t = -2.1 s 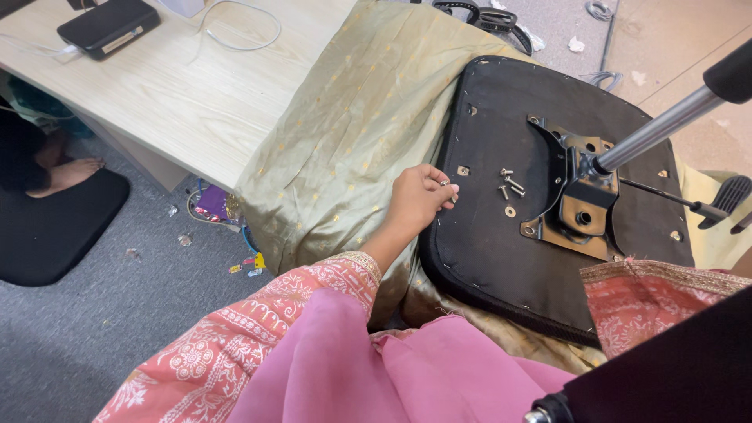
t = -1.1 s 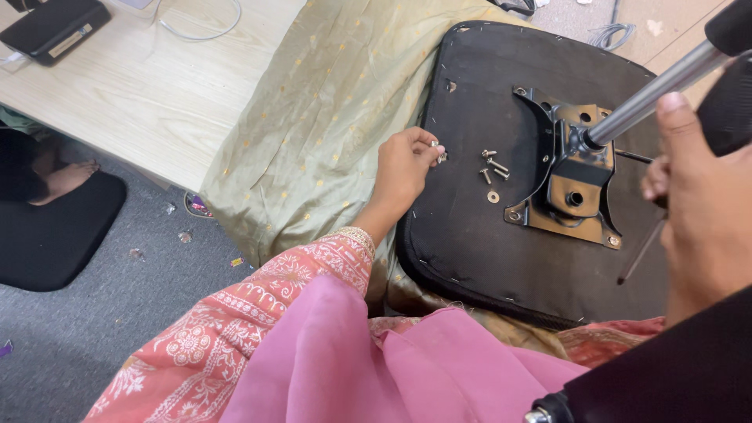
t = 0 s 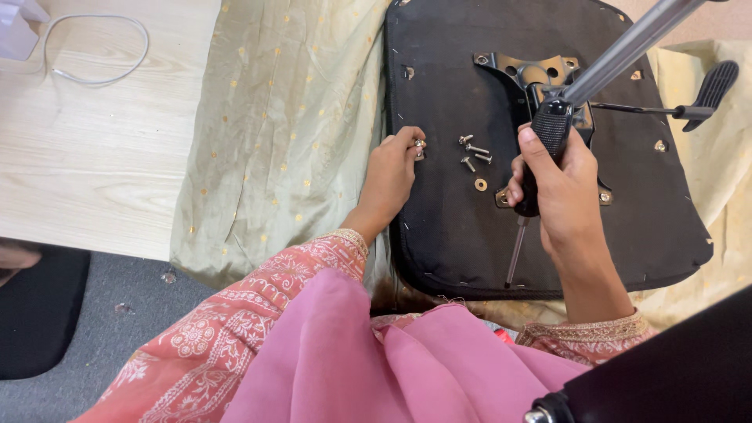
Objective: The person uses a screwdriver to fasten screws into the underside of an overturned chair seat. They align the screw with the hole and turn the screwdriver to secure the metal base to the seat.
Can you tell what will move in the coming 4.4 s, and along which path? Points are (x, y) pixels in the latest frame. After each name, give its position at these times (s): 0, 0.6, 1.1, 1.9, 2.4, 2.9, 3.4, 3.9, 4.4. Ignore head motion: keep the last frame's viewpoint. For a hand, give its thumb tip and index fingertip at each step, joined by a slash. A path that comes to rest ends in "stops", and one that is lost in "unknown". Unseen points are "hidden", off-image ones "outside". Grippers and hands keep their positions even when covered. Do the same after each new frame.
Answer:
black-handled screwdriver: (535, 170) (526, 164) (534, 127) (531, 79) (515, 79) (494, 57) (486, 46) (492, 49) (482, 48)
left hand: (416, 145)/(422, 134) (428, 149)/(436, 140) (434, 154)/(433, 144) stops
right hand: (526, 130)/(524, 138) (515, 131)/(513, 135) (554, 99)/(540, 88) (544, 55)/(574, 31) (524, 55)/(555, 33) (505, 26)/outside (468, 23)/outside (486, 31)/outside (488, 50)/outside

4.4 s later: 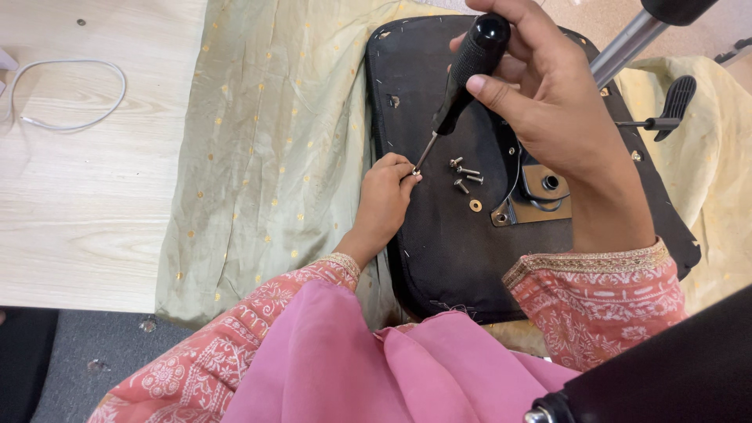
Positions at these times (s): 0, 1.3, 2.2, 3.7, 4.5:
black-handled screwdriver: (464, 82) (490, 62) (487, 48) (393, 73) (386, 72)
left hand: (417, 174)/(415, 169) (471, 106)/(465, 73) (484, 85)/(474, 56) (403, 99)/(385, 81) (396, 101)/(377, 86)
right hand: (470, 83)/(471, 4) (478, 63)/(525, 18) (426, 158)/(425, 140) (420, 165)/(421, 161) (398, 170)/(393, 156)

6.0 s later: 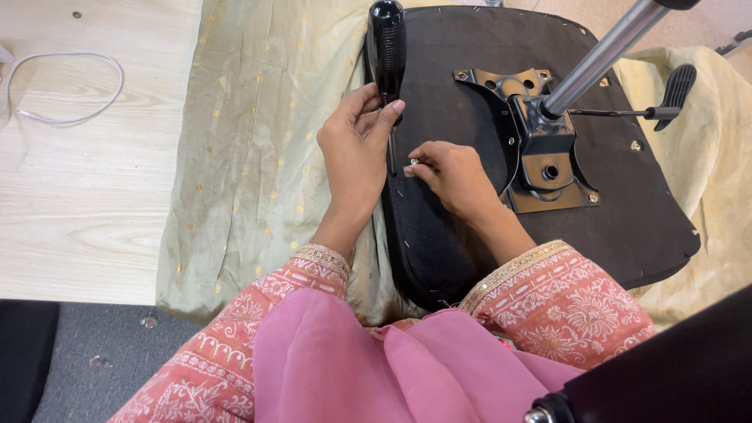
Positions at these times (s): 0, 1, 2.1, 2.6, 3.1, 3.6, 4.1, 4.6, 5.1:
black-handled screwdriver: (389, 73) (387, 74) (385, 73) (387, 74) (387, 74) (388, 75) (387, 73) (388, 72) (445, 55)
left hand: (398, 101)/(377, 85) (395, 102)/(378, 86) (395, 102)/(381, 86) (397, 103)/(378, 85) (397, 104)/(380, 85) (398, 104)/(380, 87) (397, 104)/(379, 87) (398, 102)/(380, 87) (431, 100)/(423, 66)
right hand: (410, 168)/(413, 157) (400, 161)/(428, 165) (415, 165)/(425, 162) (401, 151)/(421, 166) (420, 168)/(414, 149) (407, 164)/(426, 170) (415, 170)/(411, 154) (406, 159)/(425, 166) (453, 84)/(448, 38)

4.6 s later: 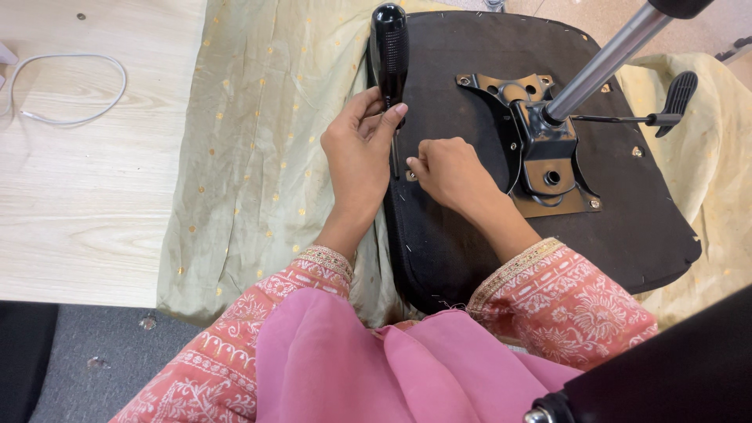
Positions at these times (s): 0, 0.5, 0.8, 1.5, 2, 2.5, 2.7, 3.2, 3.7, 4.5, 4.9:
black-handled screwdriver: (391, 74) (448, 57) (458, 58) (458, 64) (460, 66) (460, 67) (464, 67) (470, 66) (475, 67) (464, 65) (473, 64)
left hand: (402, 104)/(384, 89) (434, 101)/(427, 68) (444, 96)/(444, 65) (446, 101)/(448, 69) (444, 103)/(447, 75) (447, 108)/(449, 76) (447, 108)/(453, 68) (456, 114)/(460, 69) (459, 112)/(456, 77) (456, 107)/(449, 73) (470, 118)/(454, 73)
right hand: (408, 161)/(427, 168) (456, 86)/(452, 41) (458, 79)/(479, 9) (456, 80)/(473, 23) (449, 83)/(474, 19) (451, 82)/(478, 13) (462, 85)/(476, 1) (457, 77)/(476, 18) (459, 67)/(491, 19) (446, 77)/(471, 15) (451, 74)/(476, 26)

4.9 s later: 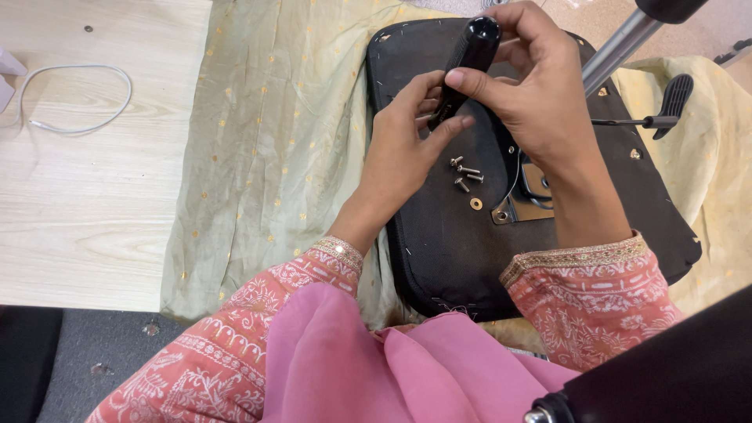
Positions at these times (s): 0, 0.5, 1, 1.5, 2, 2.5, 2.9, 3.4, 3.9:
left hand: (466, 118)/(450, 75) (446, 99)/(442, 71) (450, 108)/(445, 61) (462, 112)/(456, 75) (465, 122)/(448, 77) (450, 108)/(449, 79) (453, 113)/(446, 67) (456, 114)/(454, 72) (464, 128)/(453, 88)
right hand: (446, 75)/(470, 28) (475, 73)/(476, 4) (466, 77)/(482, 10) (456, 75)/(486, 29) (467, 80)/(480, 35) (477, 89)/(484, 18) (463, 89)/(478, 26) (456, 87)/(470, 27) (451, 93)/(490, 17)

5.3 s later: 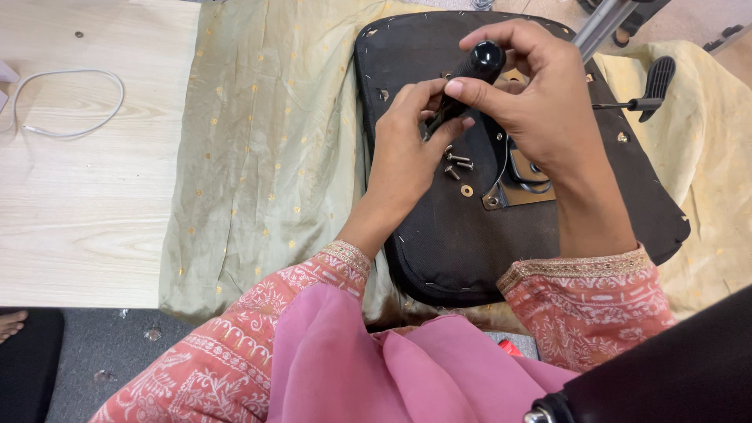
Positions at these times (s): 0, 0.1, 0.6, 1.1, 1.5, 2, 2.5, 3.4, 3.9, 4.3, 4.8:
black-handled screwdriver: (470, 78) (471, 75) (468, 73) (468, 69) (466, 70) (465, 68) (467, 72) (461, 69) (451, 69) (462, 73) (467, 72)
left hand: (466, 121)/(450, 85) (461, 117)/(448, 78) (461, 117)/(451, 71) (464, 113)/(445, 72) (449, 107)/(433, 58) (451, 105)/(438, 67) (459, 115)/(451, 80) (459, 114)/(441, 81) (439, 102)/(433, 72) (456, 114)/(440, 70) (457, 119)/(444, 80)
right hand: (459, 92)/(467, 46) (456, 90)/(464, 34) (461, 87)/(470, 41) (471, 79)/(474, 28) (470, 83)/(475, 24) (459, 77)/(474, 19) (454, 83)/(466, 42) (450, 83)/(464, 16) (461, 80)/(463, 16) (445, 89)/(466, 42) (452, 88)/(465, 49)

